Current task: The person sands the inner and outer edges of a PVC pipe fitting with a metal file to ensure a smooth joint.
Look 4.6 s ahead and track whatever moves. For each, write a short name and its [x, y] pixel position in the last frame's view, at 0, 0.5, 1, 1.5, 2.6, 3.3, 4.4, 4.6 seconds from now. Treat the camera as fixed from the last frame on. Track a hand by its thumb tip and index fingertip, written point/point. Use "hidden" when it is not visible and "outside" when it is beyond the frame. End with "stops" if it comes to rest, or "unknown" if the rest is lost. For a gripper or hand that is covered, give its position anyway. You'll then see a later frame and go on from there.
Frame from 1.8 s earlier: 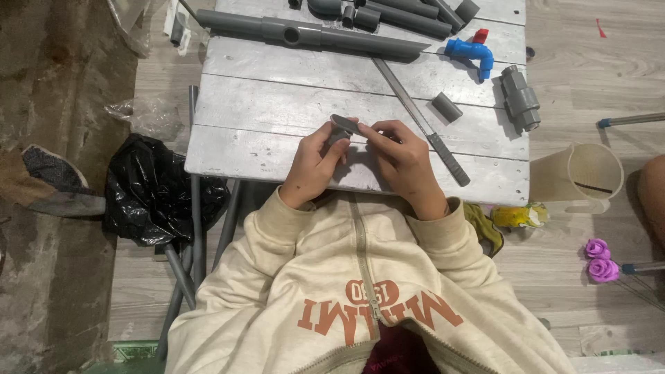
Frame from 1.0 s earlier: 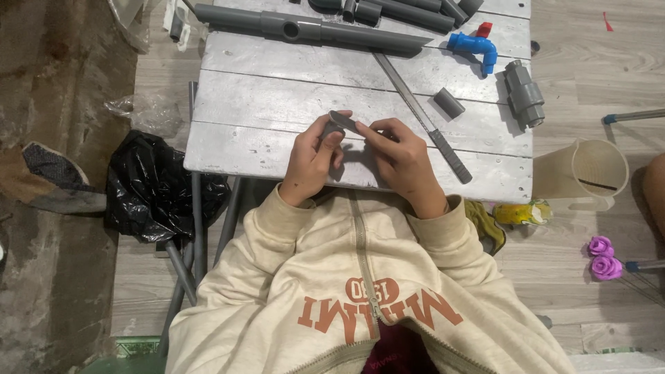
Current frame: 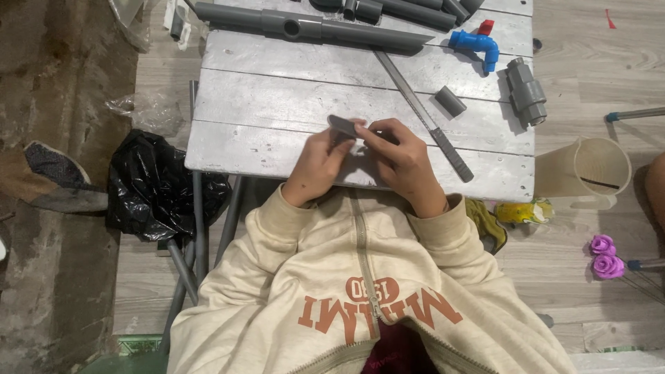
short grey PVC pipe fitting: [342, 139] [343, 139] [342, 136] [338, 131] [333, 128] [325, 136] [323, 136] [322, 126]
small dark flat file with rounded tip: [351, 128] [349, 124] [349, 123] [348, 119] [366, 106] [343, 129] [339, 127] [346, 121]
left hand: [346, 135]/[357, 119] [350, 141]/[358, 134] [352, 141]/[357, 132] [350, 139]/[356, 131] [340, 131]/[350, 113] [331, 130]/[341, 118] [331, 126]/[341, 108] [330, 128]/[341, 116]
right hand: [376, 150]/[355, 128] [372, 144]/[353, 124] [372, 141]/[354, 122] [371, 141]/[353, 120] [384, 129]/[373, 100] [370, 149]/[351, 125] [364, 149]/[350, 122] [363, 145]/[354, 117]

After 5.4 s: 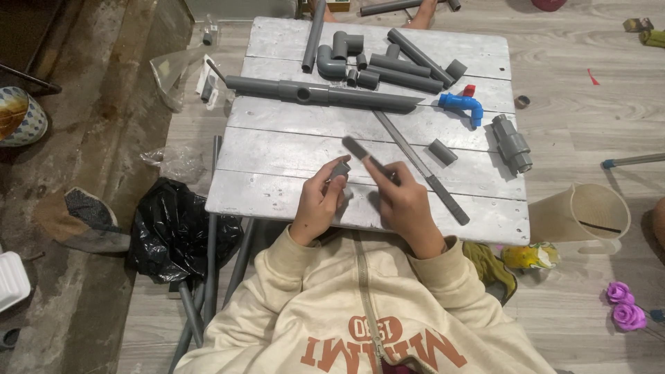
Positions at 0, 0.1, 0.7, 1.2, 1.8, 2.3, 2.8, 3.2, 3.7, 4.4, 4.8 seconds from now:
small dark flat file with rounded tip: [362, 154] [343, 174] [348, 166] [347, 169] [353, 165] [363, 154] [354, 159] [356, 168] [357, 158] [348, 172] [362, 158]
left hand: [343, 176]/[350, 157] [343, 177]/[350, 158] [345, 177]/[350, 158] [346, 178]/[352, 160] [346, 179]/[353, 160] [340, 174]/[353, 167] [332, 173]/[346, 181] [335, 177]/[350, 184] [337, 176]/[350, 179] [340, 182]/[341, 167] [345, 184]/[351, 171]
right hand: [376, 188]/[365, 156] [359, 200]/[351, 173] [370, 201]/[349, 175] [363, 201]/[353, 175] [369, 201]/[350, 176] [381, 190]/[366, 160] [370, 198]/[352, 173] [375, 194]/[363, 166] [372, 195]/[359, 166] [372, 200]/[352, 175] [375, 191]/[361, 166]

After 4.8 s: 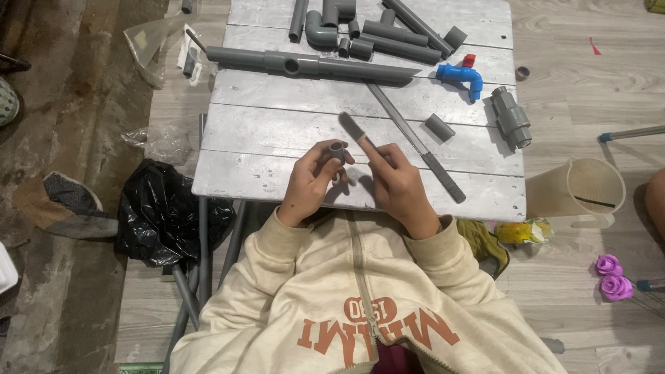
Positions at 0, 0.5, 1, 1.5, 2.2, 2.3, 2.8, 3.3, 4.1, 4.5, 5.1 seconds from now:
short grey PVC pipe fitting: [335, 154] [336, 154] [338, 155] [342, 161] [347, 162] [336, 159] [329, 159] [334, 155] stops
small dark flat file with rounded tip: [359, 133] [355, 138] [350, 142] [346, 146] [351, 139] [350, 146] [342, 155] [353, 146] [348, 149] [347, 151] [356, 142]
left hand: [340, 161]/[347, 147] [343, 163]/[350, 150] [345, 163]/[342, 150] [354, 171]/[351, 159] [354, 175]/[354, 152] [348, 168]/[349, 150] [338, 160]/[343, 142] [342, 164]/[348, 145] [332, 157]/[345, 150] [339, 162]/[344, 149] [342, 161]/[339, 150]
right hand: [372, 167]/[357, 141] [373, 168]/[357, 143] [371, 170]/[355, 147] [369, 176]/[349, 154] [372, 172]/[355, 147] [372, 171]/[356, 149] [369, 181]/[348, 160] [375, 171]/[361, 148] [370, 174]/[352, 154] [370, 174]/[353, 154] [377, 169]/[362, 147]

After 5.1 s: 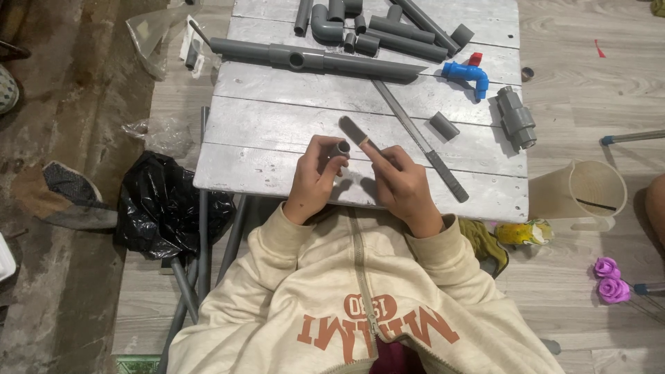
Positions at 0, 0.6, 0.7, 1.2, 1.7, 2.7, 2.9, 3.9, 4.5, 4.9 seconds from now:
short grey PVC pipe fitting: [339, 152] [338, 154] [344, 158] [345, 161] [330, 152] [332, 152] [354, 165] [339, 157] [327, 155] [347, 162]
small dark flat file with rounded tip: [359, 136] [348, 146] [349, 143] [349, 149] [345, 148] stops
left hand: [344, 155]/[341, 144] [338, 153]/[347, 140] [351, 163]/[358, 151] [352, 168]/[361, 156] [336, 154]/[349, 148] [345, 162]/[354, 158] [352, 168]/[352, 176] [349, 163]/[357, 146] [337, 158]/[345, 145] [353, 168]/[355, 162]
right hand: [379, 164]/[365, 142] [373, 177]/[351, 152] [374, 173]/[354, 147] [372, 176]/[353, 151] [370, 174]/[351, 151] [370, 174]/[353, 151] [372, 173]/[356, 149] [370, 171]/[352, 145] stops

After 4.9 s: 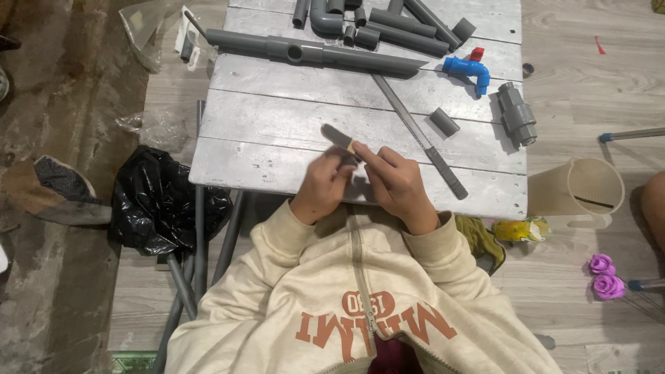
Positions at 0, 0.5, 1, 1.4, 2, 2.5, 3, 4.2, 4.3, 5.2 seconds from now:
short grey PVC pipe fitting: [347, 159] [336, 156] [342, 161] [335, 159] [327, 158] [327, 151] [328, 151] [346, 149] [338, 145] [323, 142]
small dark flat file with rounded tip: [345, 142] [347, 147] [347, 149] [344, 152] [340, 153] [367, 133] [363, 131] [354, 132] [357, 131] [343, 142]
left hand: [353, 166]/[355, 159] [345, 160]/[341, 142] [340, 163]/[348, 159] [332, 155]/[343, 149] [331, 150]/[339, 145] [318, 145]/[331, 139] [320, 145]/[323, 142] [343, 157]/[342, 142] [344, 157]/[339, 145] [328, 141]/[334, 132]
right hand: [367, 165]/[354, 145] [375, 166]/[363, 142] [368, 173]/[353, 150] [365, 176]/[349, 154] [365, 177]/[347, 153] [382, 160]/[378, 133] [380, 159]/[374, 131] [377, 163]/[364, 134] [377, 162]/[365, 135] [369, 172]/[349, 142]

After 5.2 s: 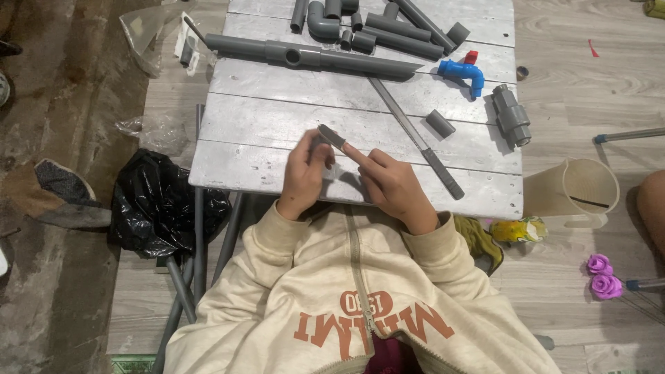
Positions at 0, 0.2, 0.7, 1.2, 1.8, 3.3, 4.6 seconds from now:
short grey PVC pipe fitting: [320, 143] [314, 143] [323, 148] [334, 151] [317, 142] [342, 155] [314, 139]
left hand: [325, 142]/[331, 133] [325, 143]/[335, 137] [323, 143]/[334, 134] [332, 150]/[344, 145] [321, 144]/[339, 137] [346, 158]/[355, 154] [321, 145]/[332, 137]

